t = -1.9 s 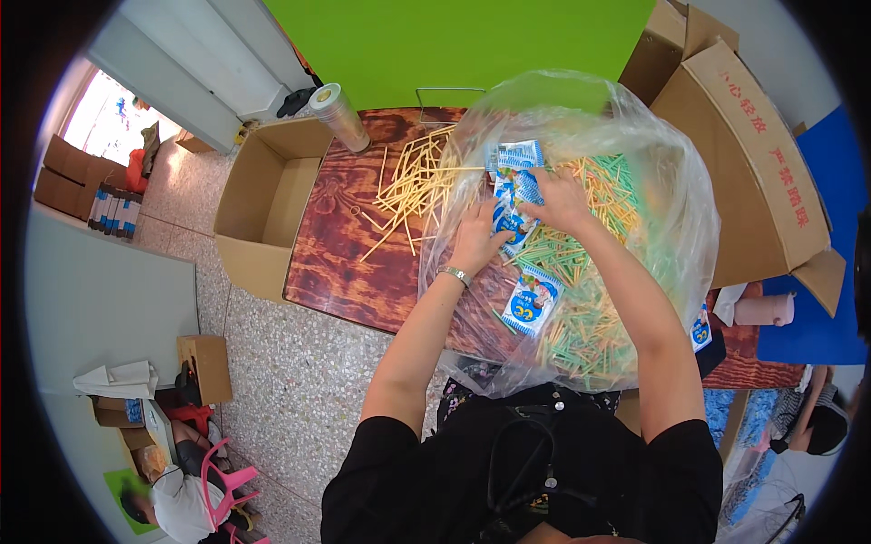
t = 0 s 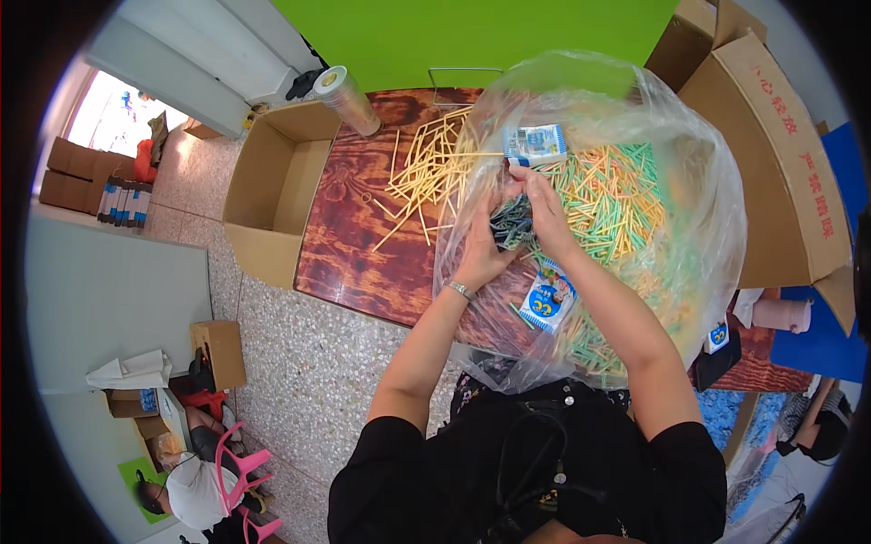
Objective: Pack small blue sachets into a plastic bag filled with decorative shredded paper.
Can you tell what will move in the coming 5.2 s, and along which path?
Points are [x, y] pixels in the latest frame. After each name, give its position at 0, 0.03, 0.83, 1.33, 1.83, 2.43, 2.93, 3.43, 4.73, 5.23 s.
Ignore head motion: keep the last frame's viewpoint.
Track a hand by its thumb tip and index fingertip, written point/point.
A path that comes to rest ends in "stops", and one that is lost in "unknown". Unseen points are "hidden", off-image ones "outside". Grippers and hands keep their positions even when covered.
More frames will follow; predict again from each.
stack of blue sachets: [512, 220] [512, 221] [711, 400] [661, 471] [638, 457] hidden hidden hidden hidden hidden
blue sachet: [548, 298] [548, 298] [548, 298] [548, 298] [548, 298] [548, 298] [548, 298] [548, 298] [548, 298] [567, 297]
left hand: [522, 245]/[493, 192] [521, 244]/[492, 193] [666, 368]/[702, 373] [662, 403]/[696, 399] [660, 395]/[691, 392] [653, 402]/[683, 402] [661, 403]/[689, 401] unknown
right hand: [530, 179]/[512, 171] [530, 178]/[511, 172] [699, 387]/[700, 367] [654, 466]/[661, 471] [635, 453]/[629, 467] [638, 435]/[643, 440] [641, 421]/[647, 432] [688, 431]/[705, 433] [579, 279]/[580, 268] [588, 278]/[586, 273]

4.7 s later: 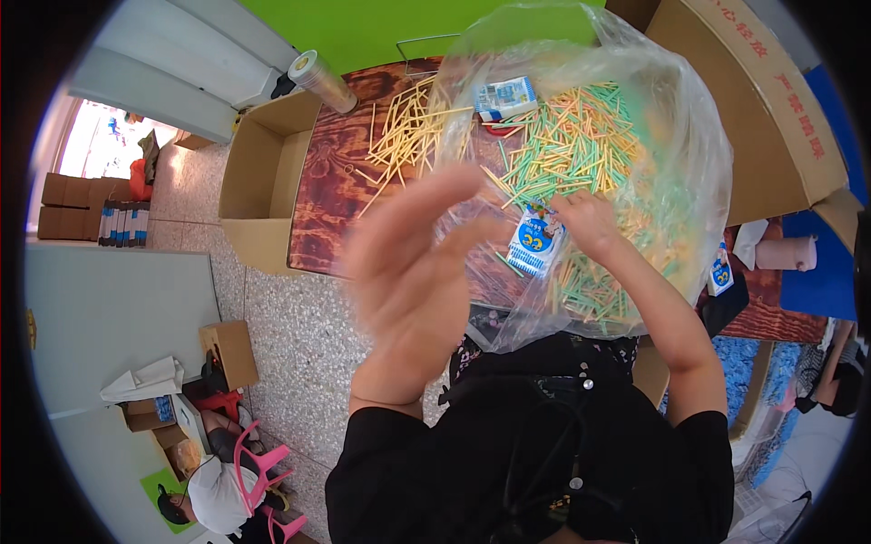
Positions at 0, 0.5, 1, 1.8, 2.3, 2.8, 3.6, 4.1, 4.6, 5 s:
blue sachet: [535, 238] [550, 240] [545, 226] [556, 213] [553, 215] [560, 224] [574, 225] [569, 219] [567, 210] [612, 234]
bunch of colored sticks: hidden hidden hidden hidden hidden hidden hidden hidden [669, 171] [621, 182]
left hand: [443, 348]/[394, 229] [533, 233]/[526, 216] [544, 227]/[541, 231] [564, 229]/[535, 226] [558, 235]/[534, 232] [561, 242]/[541, 239] [574, 246]/[553, 240] [571, 239]/[550, 236] [569, 231]/[551, 230] [608, 254]/[616, 239]
right hand: [562, 223]/[562, 211] [569, 217]/[566, 212] [554, 212]/[554, 203] [634, 94]/[630, 77] [658, 126]/[653, 123] [677, 152]/[686, 137] [681, 181]/[679, 164] [681, 154]/[682, 144] [668, 156]/[652, 155] [619, 164]/[602, 163]

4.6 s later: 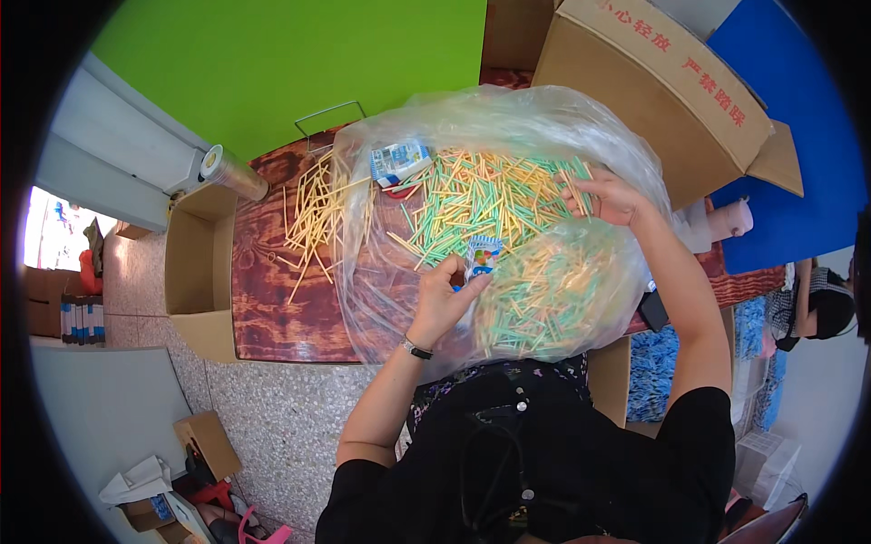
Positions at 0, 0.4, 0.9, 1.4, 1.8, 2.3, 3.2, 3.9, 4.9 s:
blue sachet: [480, 257] [527, 271] [523, 268] [419, 216] [330, 208] [407, 262] [372, 269] [377, 271] [397, 267]
bunch of colored sticks: [577, 192] [526, 219] [508, 224] [466, 236] [457, 234] [432, 202] [412, 207] [397, 204] [405, 239]
left hand: [486, 278]/[468, 281] [527, 291]/[532, 274] [511, 284]/[507, 273] [440, 230]/[431, 209] [353, 211]/[341, 205] [412, 264]/[416, 252] [397, 272]/[390, 269] [401, 274]/[382, 263] [398, 272]/[388, 252]
right hand: [573, 178]/[558, 180] [520, 202]/[505, 204] [498, 220]/[483, 208] [454, 244]/[441, 229] [444, 232]/[429, 228] [420, 200]/[408, 198] [417, 204]/[420, 196] [409, 200]/[407, 188] [442, 218]/[445, 218]

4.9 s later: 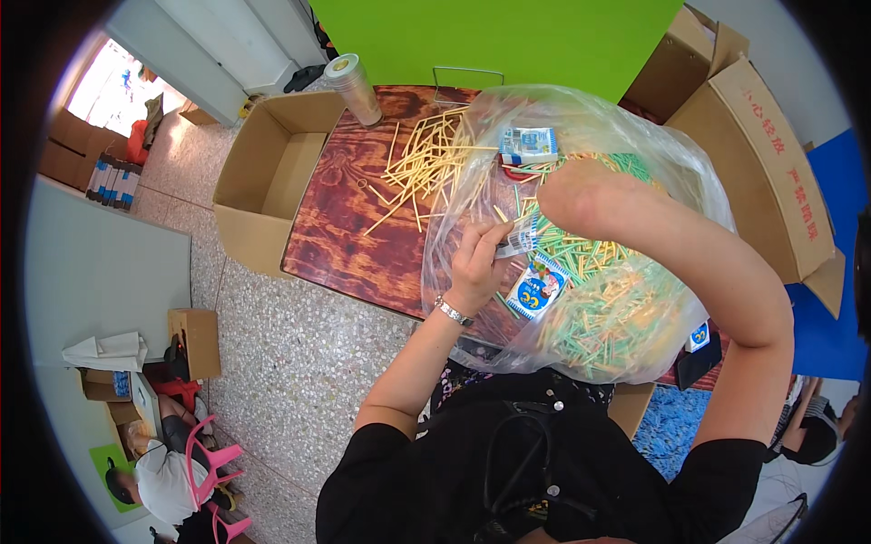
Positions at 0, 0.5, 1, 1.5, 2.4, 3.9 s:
blue sachet: [517, 241] [520, 233] [542, 244] [542, 229] [516, 163] [523, 170]
bunch of colored sticks: [531, 218] [540, 226] [548, 234] [542, 224] hidden hidden
left hand: [503, 246]/[507, 223] [525, 243]/[518, 217] [534, 255]/[535, 227] [532, 244]/[533, 221] [501, 179]/[486, 156] [527, 286]/[528, 267]
right hand: [574, 214]/[573, 215] [557, 223]/[549, 213] [589, 238]/[564, 197] [565, 233]/[557, 221] [576, 221]/[570, 209] [556, 275]/[556, 263]

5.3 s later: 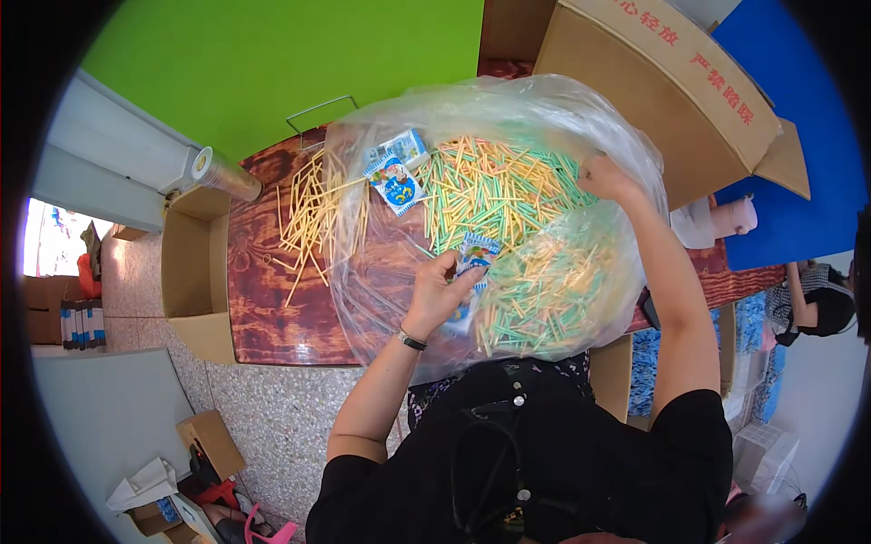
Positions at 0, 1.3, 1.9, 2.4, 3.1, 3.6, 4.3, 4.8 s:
blue sachet: [475, 256] [463, 234] [279, 221] [454, 281] [438, 262] [340, 261] [350, 269] [356, 270]
bunch of colored sticks: hidden [549, 193] [504, 215] [552, 169] [531, 196] [415, 219] [418, 228] [435, 248]
left hand: [480, 271]/[465, 277] [482, 245]/[482, 228] [295, 220]/[291, 209] [459, 286]/[462, 266] [460, 262]/[462, 243] [362, 254]/[354, 240] [372, 263]/[366, 257] [380, 264]/[375, 257]
right hand: [582, 178]/[582, 169] [541, 194]/[546, 210] [504, 216]/[509, 230] [552, 177]/[552, 180] [537, 205]/[539, 201] [428, 228]/[411, 222] [429, 234]/[410, 223] [432, 239]/[437, 237]

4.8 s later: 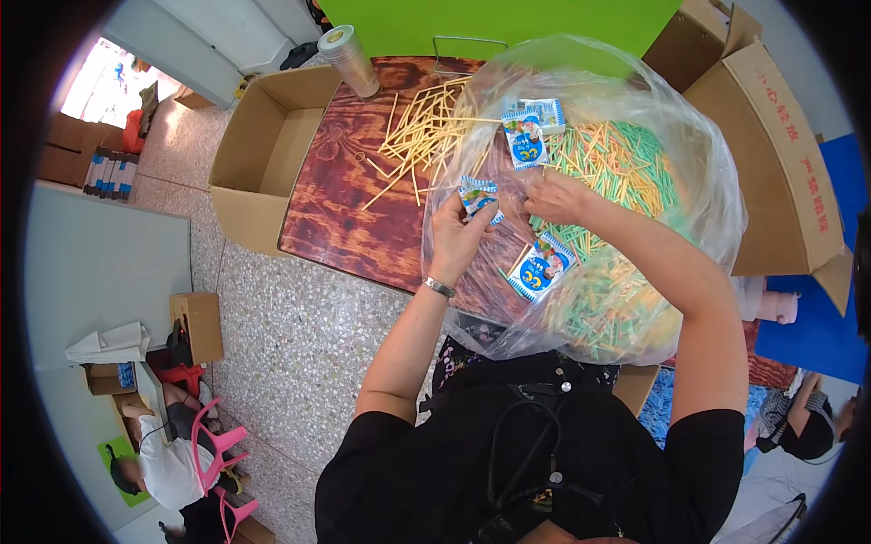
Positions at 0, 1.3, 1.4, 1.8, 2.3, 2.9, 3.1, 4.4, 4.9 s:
blue sachet: [478, 199] [529, 201] [529, 201] [532, 195] [528, 150] stops
blue sachet: [540, 267] [540, 267] [540, 267] [540, 267] [540, 267] [540, 267] [544, 261] [563, 221] [566, 220]
bunch of colored sticks: [535, 215] [541, 193] [535, 192] [534, 185] hidden hidden hidden hidden hidden
left hand: [493, 205]/[489, 197] [525, 211]/[521, 194] [531, 212]/[525, 192] [545, 211]/[533, 183] [508, 180]/[502, 160] [518, 165]/[521, 149] [531, 215]/[529, 201] [557, 243]/[531, 240] [562, 244]/[533, 240]
right hand: [537, 206]/[540, 206] [565, 195]/[564, 184] [563, 199]/[560, 185] [554, 189]/[538, 160] [542, 143]/[534, 133] [553, 257]/[563, 235] [563, 247]/[564, 236] [667, 195]/[668, 190] [642, 199]/[648, 194]

